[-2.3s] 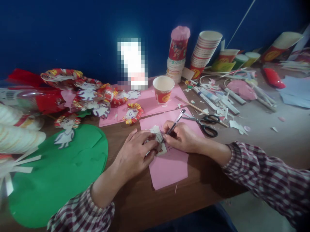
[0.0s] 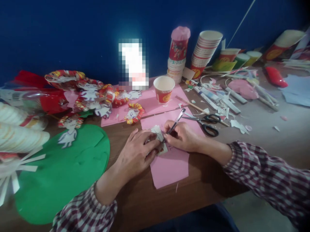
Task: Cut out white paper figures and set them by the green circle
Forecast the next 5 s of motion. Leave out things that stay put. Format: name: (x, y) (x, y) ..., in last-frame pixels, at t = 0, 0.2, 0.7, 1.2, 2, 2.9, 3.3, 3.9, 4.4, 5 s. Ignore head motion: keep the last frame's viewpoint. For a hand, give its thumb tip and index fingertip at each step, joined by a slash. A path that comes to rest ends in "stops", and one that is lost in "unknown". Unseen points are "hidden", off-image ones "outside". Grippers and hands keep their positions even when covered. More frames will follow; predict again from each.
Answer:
black and clear pen: (174, 125) (174, 125) (174, 125) (174, 125) (174, 124) (180, 125) (193, 130) (186, 140) stops
right hand: (166, 136)/(167, 135) (167, 137)/(167, 135) (167, 137)/(167, 135) (167, 138)/(168, 136) (167, 138)/(169, 136) (170, 135)/(171, 134) (175, 139)/(176, 139) (172, 144)/(173, 144) (169, 144)/(171, 143) (169, 144)/(170, 143)

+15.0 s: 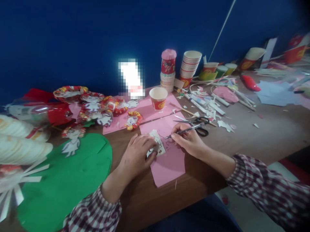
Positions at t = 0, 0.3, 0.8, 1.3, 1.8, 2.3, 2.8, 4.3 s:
black and clear pen: (185, 130) (192, 142) (181, 177) (179, 177) (178, 176) (178, 178) (179, 179) (179, 138)
left hand: (154, 152)/(157, 146) (153, 153)/(156, 148) (156, 152)/(157, 147) (150, 146)/(156, 145) (151, 142)/(156, 140) (155, 145)/(157, 145) (155, 145)/(157, 144) (156, 148)/(156, 147)
right hand: (171, 134)/(174, 135) (173, 140)/(169, 140) (169, 164)/(160, 161) (168, 164)/(161, 160) (169, 166)/(164, 163) (170, 165)/(163, 162) (169, 166)/(162, 162) (167, 144)/(164, 147)

